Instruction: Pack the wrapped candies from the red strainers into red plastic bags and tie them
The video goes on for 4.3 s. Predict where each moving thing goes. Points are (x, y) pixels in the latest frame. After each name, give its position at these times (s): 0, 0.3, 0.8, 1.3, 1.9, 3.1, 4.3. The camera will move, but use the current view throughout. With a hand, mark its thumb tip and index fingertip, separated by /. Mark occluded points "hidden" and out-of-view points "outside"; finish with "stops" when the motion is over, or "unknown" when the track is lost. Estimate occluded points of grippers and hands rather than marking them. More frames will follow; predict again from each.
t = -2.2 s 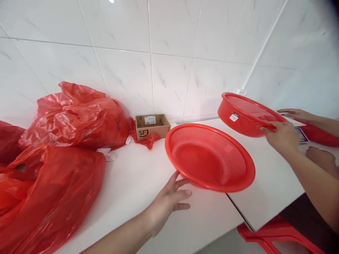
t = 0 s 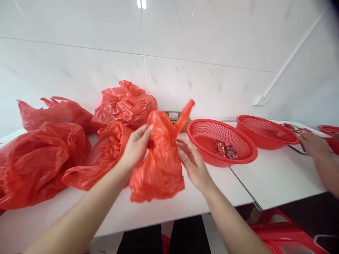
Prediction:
small red plastic bag: (158, 161) (173, 168) (176, 164) (160, 171) (177, 174) (177, 204) (179, 194)
bunch of red wrapped candies: (222, 149) (222, 149) (222, 149) (222, 149) (222, 149) (216, 159) (190, 161)
left hand: (157, 128)/(155, 133) (145, 143)/(147, 146) (179, 175)/(178, 166) (142, 170)/(145, 168) (150, 172)/(143, 160) (144, 174)/(135, 187) (155, 173)/(152, 179)
right hand: (177, 153)/(174, 145) (199, 162)/(199, 166) (180, 178)/(175, 174) (203, 172)/(203, 159) (205, 194)/(192, 176) (221, 165)/(215, 155) (193, 161)/(198, 158)

